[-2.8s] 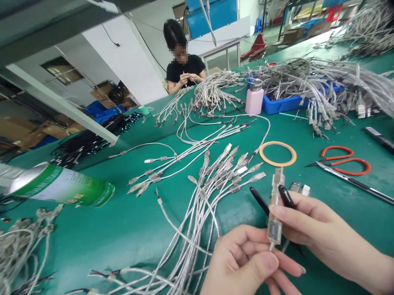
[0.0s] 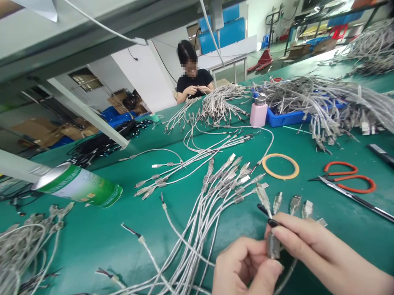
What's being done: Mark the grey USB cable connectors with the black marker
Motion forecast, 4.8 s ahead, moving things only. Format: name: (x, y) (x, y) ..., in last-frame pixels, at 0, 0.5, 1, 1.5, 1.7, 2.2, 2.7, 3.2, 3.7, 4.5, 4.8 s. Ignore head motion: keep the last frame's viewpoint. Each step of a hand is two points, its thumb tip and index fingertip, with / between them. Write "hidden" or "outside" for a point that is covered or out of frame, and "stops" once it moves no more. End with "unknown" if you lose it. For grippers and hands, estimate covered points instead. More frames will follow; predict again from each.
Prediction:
black marker-like hand tool: (271, 220) (272, 213) (268, 221) (272, 248) (268, 221) (290, 219) (271, 230) (271, 212) (286, 212) (274, 214) (323, 177)
grey USB cable: (273, 243) (270, 240) (268, 238) (268, 237) (272, 238) (277, 243) (271, 239) (275, 241) (277, 238) (277, 236) (284, 240)
right hand: (272, 236)/(258, 230) (271, 218)/(257, 225) (270, 228)/(258, 228) (272, 250)/(256, 241) (273, 233)/(271, 250) (272, 224)/(278, 243) (269, 239)/(254, 212) (276, 219)/(269, 232) (275, 217)/(273, 222) (283, 219)/(276, 233) (307, 181)/(302, 167)

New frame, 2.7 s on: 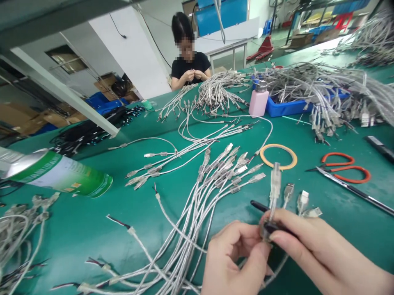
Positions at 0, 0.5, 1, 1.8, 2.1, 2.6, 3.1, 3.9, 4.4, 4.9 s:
black marker-like hand tool: (268, 221) (269, 202) (284, 203) (271, 204) (322, 167) (303, 194) (291, 198) (287, 204) (285, 200) (282, 200)
grey USB cable: (268, 230) (273, 232) (275, 229) (274, 227) (279, 230) (281, 232) (281, 232) hidden hidden hidden
bunch of grey USB cables: (212, 189) (212, 189) (212, 189) (212, 189) (212, 189) (212, 189) (216, 187) (249, 226) (209, 226) (218, 234)
left hand: (270, 242)/(267, 245) (278, 245)/(270, 238) (282, 253)/(270, 237) (272, 243)/(267, 235) (275, 251)/(282, 236) (219, 204)/(219, 182) (219, 194)/(219, 184) (269, 236)/(260, 230) (233, 225)/(234, 219) (251, 234)/(253, 220)
right hand: (267, 231)/(251, 203) (275, 210)/(266, 222) (272, 208)/(270, 213) (281, 209)/(272, 223) (307, 171)/(301, 158) (285, 202)/(279, 187) (275, 205)/(266, 193) (267, 205)/(260, 203) (268, 202)/(263, 209) (268, 196)/(261, 202)

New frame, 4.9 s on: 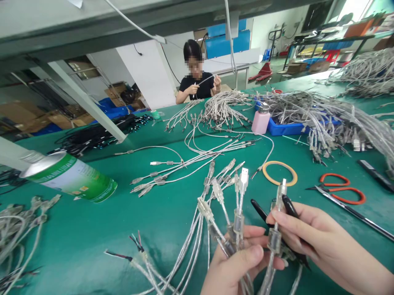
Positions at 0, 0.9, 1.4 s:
black marker-like hand tool: (288, 213) (271, 223) (262, 229)
bunch of grey USB cables: (235, 239) (224, 236) (237, 240)
left hand: (260, 245)/(260, 233) (267, 247)/(256, 247) (270, 248)/(258, 250)

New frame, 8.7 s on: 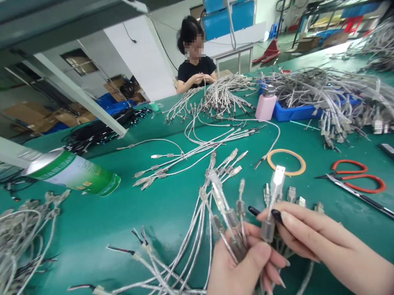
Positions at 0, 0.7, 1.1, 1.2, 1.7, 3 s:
black marker-like hand tool: (271, 215) (275, 208) (271, 217) (270, 239) (292, 204) (267, 212)
left hand: (273, 240)/(259, 239) (272, 237)/(263, 242) (283, 242)/(263, 245) (276, 237)/(260, 239) (276, 244)/(266, 239) (276, 246)/(270, 242)
right hand: (281, 225)/(267, 207) (275, 217)/(261, 216) (280, 234)/(261, 219) (270, 257)/(249, 225) (276, 209)/(275, 222) (277, 222)/(272, 237)

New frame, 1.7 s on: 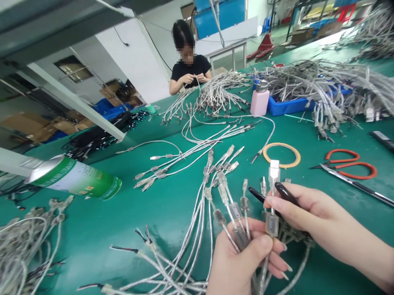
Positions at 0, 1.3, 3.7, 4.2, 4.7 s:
black marker-like hand tool: (283, 195) (260, 204) (292, 195) (288, 196) (285, 197)
bunch of grey USB cables: (239, 225) (239, 229) hidden hidden (243, 232)
right hand: (267, 200)/(269, 213) (269, 212)/(266, 228) (274, 204)/(270, 210) (273, 202)/(270, 211) (267, 199)/(262, 202)

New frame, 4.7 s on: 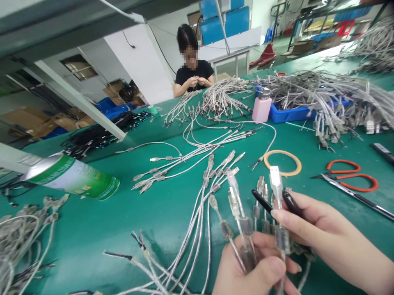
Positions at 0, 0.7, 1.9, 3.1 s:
black marker-like hand tool: (288, 206) (265, 214) (266, 208) (271, 227)
left hand: (287, 261)/(278, 256) (278, 252)/(261, 250) (280, 249)/(262, 236) (269, 239)/(262, 242)
right hand: (270, 208)/(263, 210) (270, 232)/(259, 216) (275, 224)/(263, 215) (273, 237)/(257, 223)

